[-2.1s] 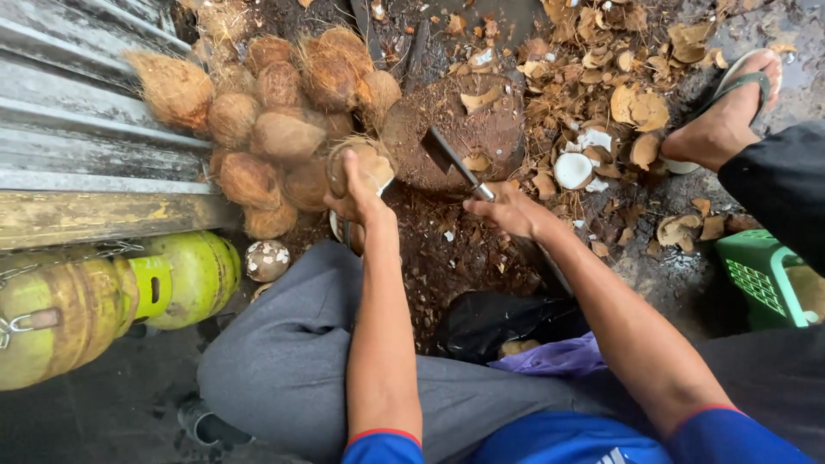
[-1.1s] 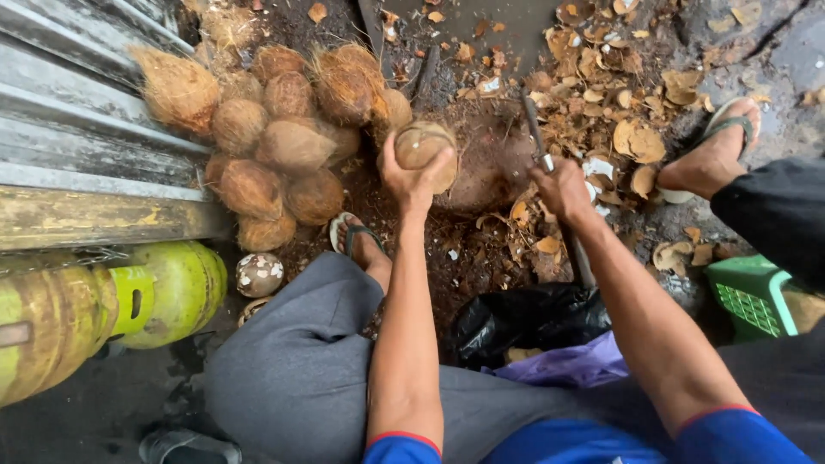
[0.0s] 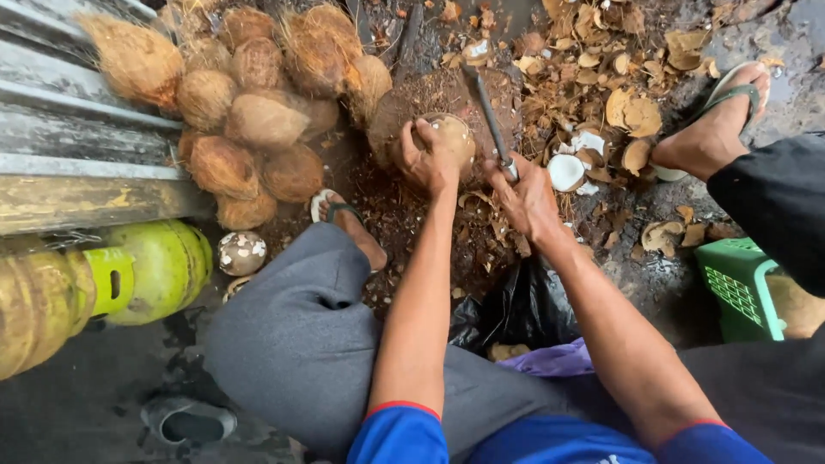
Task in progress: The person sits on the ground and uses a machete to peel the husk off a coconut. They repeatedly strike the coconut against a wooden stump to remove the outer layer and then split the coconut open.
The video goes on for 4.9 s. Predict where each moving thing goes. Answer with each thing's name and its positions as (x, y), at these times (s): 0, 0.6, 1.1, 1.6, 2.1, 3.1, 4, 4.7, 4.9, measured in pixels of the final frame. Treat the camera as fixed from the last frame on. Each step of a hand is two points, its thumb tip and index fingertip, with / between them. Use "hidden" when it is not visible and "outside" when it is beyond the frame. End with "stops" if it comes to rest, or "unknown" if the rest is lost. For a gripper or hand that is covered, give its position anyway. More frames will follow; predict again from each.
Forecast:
machete with a dark handle: (499, 144) (514, 130) (507, 143) (527, 125) (497, 167) (503, 166) (510, 146) (489, 164) (500, 148)
left hand: (420, 120)/(412, 120) (431, 124)/(420, 121) (441, 131)/(428, 123) (445, 131)/(422, 122) (420, 126)/(397, 131) (434, 125)/(427, 121) (431, 122)/(423, 118) (428, 131)/(419, 124) (426, 133)/(417, 127)
right hand: (485, 166)/(495, 191) (495, 158)/(501, 182) (494, 172)/(502, 193) (506, 159)/(511, 183) (485, 190)/(502, 210) (495, 193)/(508, 214) (492, 172)/(505, 197) (482, 193)/(490, 214) (488, 182)/(491, 199)

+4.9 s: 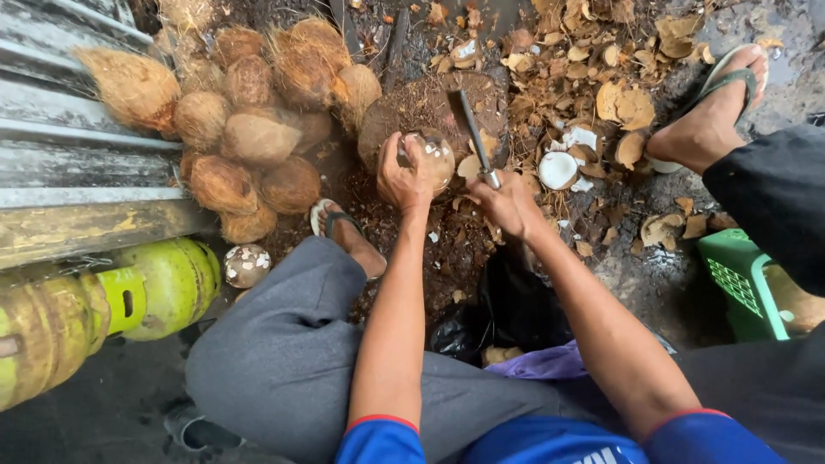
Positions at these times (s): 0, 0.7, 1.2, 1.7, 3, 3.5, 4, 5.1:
partly shelled coconut: (427, 161) (433, 162) (443, 156) (442, 157) (440, 161) (436, 164) (443, 169) (441, 171)
machete with a dark handle: (482, 156) (523, 149) (487, 167) (478, 165) (499, 158) (493, 150) (484, 168) (504, 152)
left hand: (410, 144)/(403, 138) (420, 134)/(403, 131) (427, 136)/(422, 126) (436, 140)/(430, 124) (448, 139)/(423, 131) (426, 129)/(418, 130) stops
right hand: (472, 190)/(477, 207) (507, 181)/(519, 200) (490, 193)/(495, 208) (481, 189)/(490, 208) (484, 193)/(490, 208) (480, 175)/(490, 194) (478, 187)/(492, 208) (477, 180)/(490, 198)

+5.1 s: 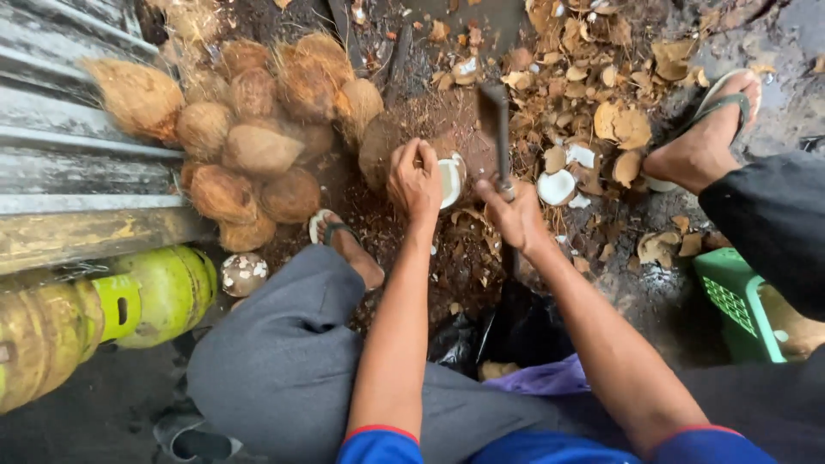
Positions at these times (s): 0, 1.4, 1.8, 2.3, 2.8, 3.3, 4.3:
partly shelled coconut: (438, 177) (426, 171) (407, 171) (410, 175) (426, 161) stops
machete with a dark handle: (501, 159) (493, 168) (494, 172) (495, 175) (505, 167) (490, 179) (500, 156)
left hand: (423, 137)/(418, 133) (451, 150)/(388, 129) (445, 185)/(384, 136) (434, 199)/(380, 145) (456, 188)/(402, 132) (429, 136)/(410, 131) (412, 139)/(389, 144)
right hand: (475, 186)/(486, 204) (487, 196)/(488, 203) (489, 205)/(491, 209) (487, 201)/(488, 203) (497, 193)/(504, 203) (485, 205)/(491, 218) (490, 187)/(496, 203)

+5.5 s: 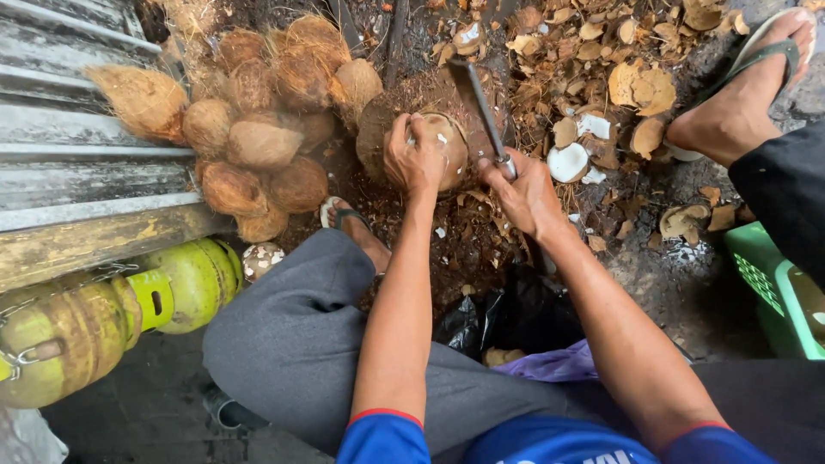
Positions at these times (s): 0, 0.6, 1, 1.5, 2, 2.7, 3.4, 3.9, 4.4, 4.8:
partly shelled coconut: (437, 151) (435, 147) (432, 164) (420, 173) (428, 167) (418, 172) (424, 167) (419, 173) (420, 172) (413, 167)
machete with a dark handle: (495, 139) (490, 130) (490, 147) (485, 149) (489, 146) (471, 171) (475, 173) (466, 179) (477, 150) (460, 164)
left hand: (419, 121)/(416, 120) (419, 122)/(415, 120) (424, 120)/(406, 121) (431, 155)/(396, 137) (422, 141)/(405, 133) (438, 150)/(399, 140) (421, 147)/(399, 137) (419, 153)/(396, 139) stops
right hand: (485, 178)/(488, 191) (478, 168)/(486, 190) (485, 173)/(489, 188) (475, 182)/(486, 201) (470, 181)/(485, 205) (466, 207)/(483, 223) (469, 202)/(486, 220) (462, 207)/(472, 220) (461, 186)/(475, 209) (464, 204)/(470, 219)

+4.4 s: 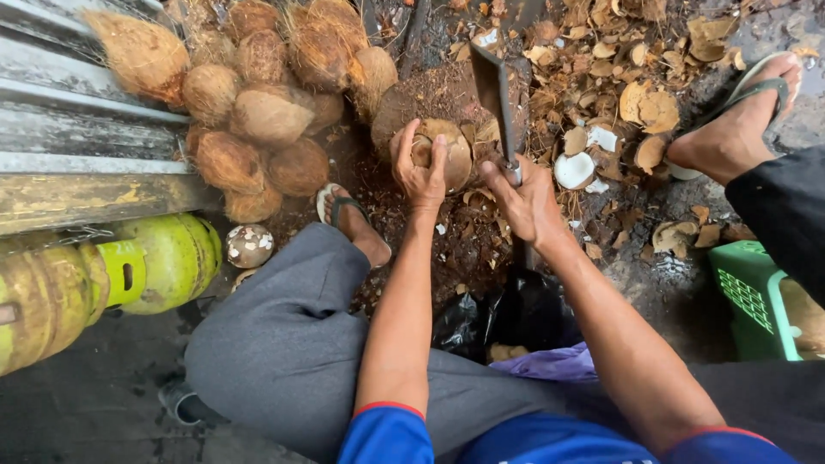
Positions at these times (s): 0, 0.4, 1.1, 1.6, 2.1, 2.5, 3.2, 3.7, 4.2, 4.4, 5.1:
machete with a dark handle: (505, 135) (484, 149) (508, 151) (483, 162) (488, 157) (493, 152) (481, 158) (480, 153) (487, 148) (507, 123) (490, 173)
left hand: (439, 133)/(416, 116) (436, 137)/(412, 119) (457, 144)/(415, 109) (430, 118)/(424, 110) (435, 119)/(426, 111) (445, 116)/(434, 107) (419, 116)/(415, 111) (429, 116)/(423, 109) (437, 122)/(434, 115) (437, 126)/(435, 117) (447, 136)/(433, 119)
right hand: (485, 170)/(495, 195) (483, 190)/(487, 205) (502, 185)/(508, 205) (479, 187)/(489, 204) (482, 184)/(493, 202) (494, 176)/(502, 192) (474, 186)/(494, 206) (475, 179)/(486, 197) (479, 176)/(492, 199) (485, 161)/(501, 187) (483, 196)/(494, 225)

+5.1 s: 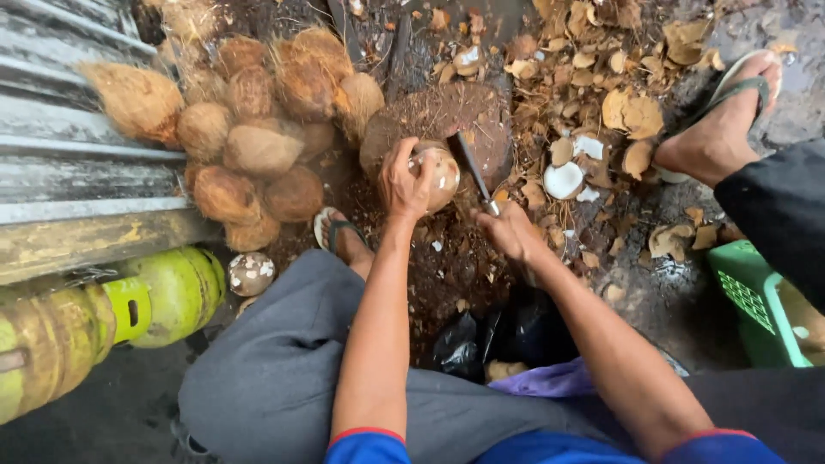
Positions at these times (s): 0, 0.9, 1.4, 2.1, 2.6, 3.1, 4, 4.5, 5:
machete with a dark handle: (481, 187) (476, 179) (481, 176) (491, 157) (465, 181) (472, 190) (475, 185) (470, 179) (477, 180)
left hand: (437, 151)/(423, 136) (429, 146)/(416, 129) (436, 151)/(427, 136) (427, 151)/(417, 138) (415, 145)/(404, 140) (425, 147)/(402, 138) (416, 155)/(408, 140) stops
right hand: (475, 209)/(487, 238) (471, 205)/(485, 221) (472, 207)/(491, 225) (477, 197)/(489, 217) (464, 209)/(477, 225) (464, 215)/(475, 226) (469, 211)/(485, 225) stops

